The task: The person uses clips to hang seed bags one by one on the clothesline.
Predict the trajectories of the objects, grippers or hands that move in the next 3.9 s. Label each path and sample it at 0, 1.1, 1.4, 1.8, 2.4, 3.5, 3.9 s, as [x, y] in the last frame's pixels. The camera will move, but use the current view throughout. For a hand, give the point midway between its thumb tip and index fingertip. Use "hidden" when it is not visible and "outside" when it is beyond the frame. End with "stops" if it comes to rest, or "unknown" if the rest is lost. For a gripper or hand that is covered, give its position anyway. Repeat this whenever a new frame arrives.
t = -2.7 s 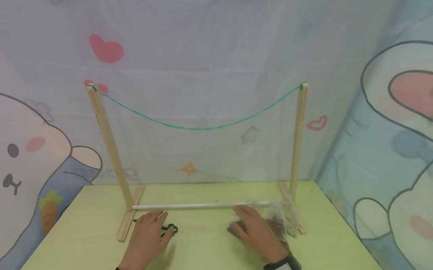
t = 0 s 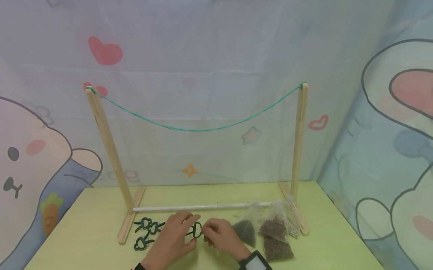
dark green plastic clip: [196, 230] [200, 224] [196, 220] [188, 212] [185, 213] [179, 189] [170, 157]
mesh bag of black seeds: [246, 229] [246, 229] [246, 229] [246, 229] [244, 228] [231, 223] [213, 205]
left hand: [205, 219] [205, 212] [201, 210] [193, 204] [191, 206] [184, 182] [175, 153]
right hand: [208, 223] [209, 221] [216, 215] [247, 200] [259, 207] [237, 203] [225, 185]

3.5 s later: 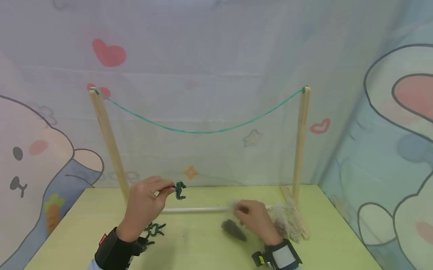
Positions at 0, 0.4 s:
dark green plastic clip: [180, 191] [171, 158]
mesh bag of black seeds: [233, 226] [219, 206]
left hand: [185, 184] [177, 154]
right hand: [238, 206] [226, 187]

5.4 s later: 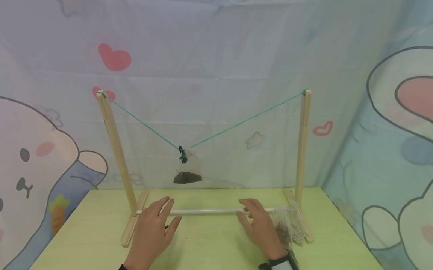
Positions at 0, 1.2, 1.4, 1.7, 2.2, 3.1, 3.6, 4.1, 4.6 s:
dark green plastic clip: [162, 230] [162, 230] [162, 230] [164, 230] [167, 235] [174, 221] [189, 219] [198, 225] [204, 223]
left hand: [186, 202] [174, 219] [175, 225] [176, 229] [173, 231] [185, 219] [198, 214] [206, 217] [208, 213]
right hand: [242, 201] [202, 220] [198, 223] [197, 225] [197, 225] [207, 217] [213, 215] [207, 221] [208, 220]

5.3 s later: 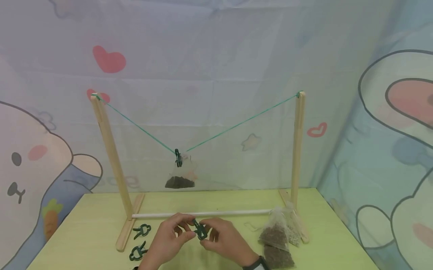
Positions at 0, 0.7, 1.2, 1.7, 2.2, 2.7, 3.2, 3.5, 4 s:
dark green plastic clip: [200, 229] [189, 223] [185, 226] [184, 227] [185, 225] [185, 204] [187, 171] [188, 159] [188, 146]
mesh bag of brown seeds: [274, 234] [274, 234] [274, 234] [272, 233] [271, 234] [259, 228] [236, 212] [230, 203] [220, 188]
left hand: [204, 218] [194, 211] [191, 212] [191, 214] [190, 212] [189, 194] [192, 167] [193, 156] [193, 142]
right hand: [207, 225] [237, 210] [271, 208] [281, 213] [280, 215] [268, 211] [248, 195] [239, 186] [229, 173]

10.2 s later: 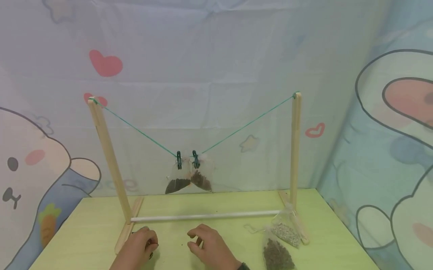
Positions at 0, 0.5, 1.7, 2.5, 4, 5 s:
dark green plastic clip: [152, 251] [185, 229] [201, 229] [189, 226] [189, 225] [205, 170]
mesh bag of brown seeds: [277, 255] [277, 255] [277, 255] [277, 255] [275, 256] [253, 227]
left hand: [169, 238] [195, 218] [205, 217] [196, 215] [196, 212] [208, 166]
right hand: [196, 231] [204, 222] [206, 223] [230, 216] [276, 232] [254, 208]

